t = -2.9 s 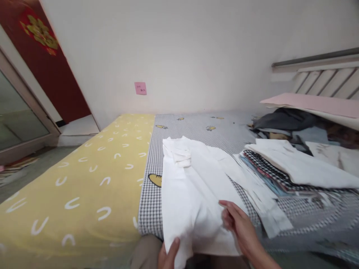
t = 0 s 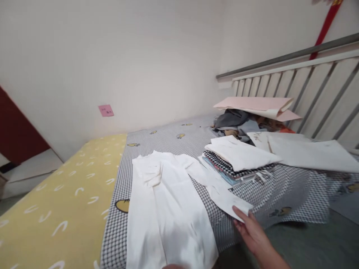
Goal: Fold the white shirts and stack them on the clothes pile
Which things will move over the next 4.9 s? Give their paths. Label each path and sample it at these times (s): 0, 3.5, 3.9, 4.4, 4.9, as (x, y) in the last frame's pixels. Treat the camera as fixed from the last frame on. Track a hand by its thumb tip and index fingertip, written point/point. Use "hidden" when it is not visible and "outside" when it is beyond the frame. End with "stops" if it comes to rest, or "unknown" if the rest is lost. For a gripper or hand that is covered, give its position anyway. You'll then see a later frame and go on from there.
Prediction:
white long-sleeved shirt: (169, 209) (153, 208) (149, 191) (150, 186) (149, 186)
right hand: (231, 205)/(236, 204) (176, 187)/(173, 184) (166, 170)/(167, 168) (163, 172)/(164, 168) (162, 172)/(162, 168)

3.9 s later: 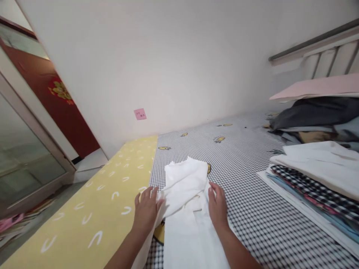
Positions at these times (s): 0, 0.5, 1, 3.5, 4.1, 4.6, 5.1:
white long-sleeved shirt: (188, 213) (189, 206) (187, 207) (193, 226) (193, 210) stops
left hand: (159, 199)/(159, 189) (172, 179)/(171, 181) (163, 181)/(164, 191) (157, 171)/(153, 170) (178, 169)/(179, 169) (175, 187)/(177, 191) (205, 197)/(201, 185)
right hand: (212, 188)/(210, 183) (206, 188)/(205, 181) (205, 188)/(202, 182) (242, 214)/(241, 200) (242, 217)/(240, 202) unknown

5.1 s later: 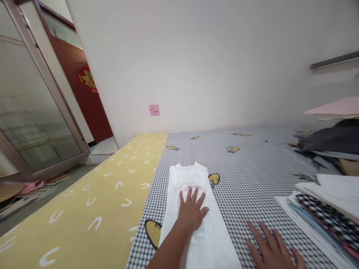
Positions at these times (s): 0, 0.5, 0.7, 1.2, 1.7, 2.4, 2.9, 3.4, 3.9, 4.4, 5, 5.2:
white long-sleeved shirt: (194, 217) (198, 265) (198, 265) (198, 265) (197, 267) (195, 227) (195, 219) (191, 223) (192, 214) outside (191, 229) (192, 234)
left hand: (208, 208)/(205, 194) (144, 255)/(154, 240) outside outside outside (177, 230)/(177, 224) (177, 210)/(171, 201) outside/(171, 249) (172, 252)/(172, 249) outside unknown
right hand: (249, 244)/(247, 222) (255, 248)/(250, 231) outside outside outside (218, 232)/(214, 225) (218, 200)/(224, 190) outside/(218, 246) (245, 261)/(220, 243) outside (204, 196)/(202, 193) (204, 195)/(205, 188)

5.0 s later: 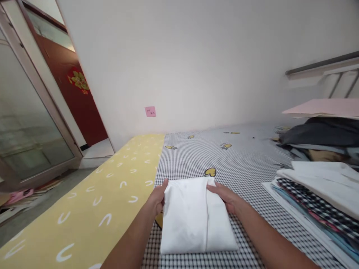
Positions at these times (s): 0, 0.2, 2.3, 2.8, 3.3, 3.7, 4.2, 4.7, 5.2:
white long-sleeved shirt: (195, 215) (195, 219) (191, 215) (190, 247) (204, 231) (215, 219) (217, 241) (215, 233) (218, 234)
right hand: (204, 185)/(202, 184) (204, 185)/(204, 180) (196, 237)/(179, 219) (203, 249)/(192, 226) unknown

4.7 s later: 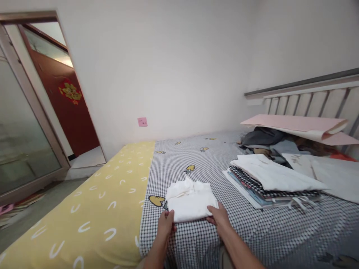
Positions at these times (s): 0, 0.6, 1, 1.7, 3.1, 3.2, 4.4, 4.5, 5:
left hand: (173, 210)/(173, 216) (174, 209)/(175, 218) (175, 210)/(176, 221) (168, 204)/(164, 197) (191, 205)/(187, 198) stops
right hand: (208, 208)/(213, 202) (204, 208)/(202, 201) (214, 198)/(216, 202) unknown

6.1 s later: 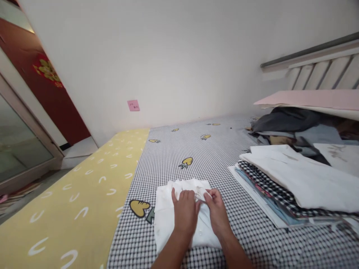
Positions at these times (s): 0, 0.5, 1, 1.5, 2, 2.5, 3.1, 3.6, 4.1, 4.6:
left hand: (197, 200)/(196, 196) (192, 199)/(194, 196) (193, 199)/(195, 201) (169, 203)/(169, 191) (145, 242)/(148, 232) (166, 238)/(168, 222) (158, 248)/(156, 229) (156, 244)/(156, 249) (171, 234)/(166, 246) (150, 214)/(147, 226)
right hand: (205, 192)/(209, 197) (203, 193)/(202, 192) unknown

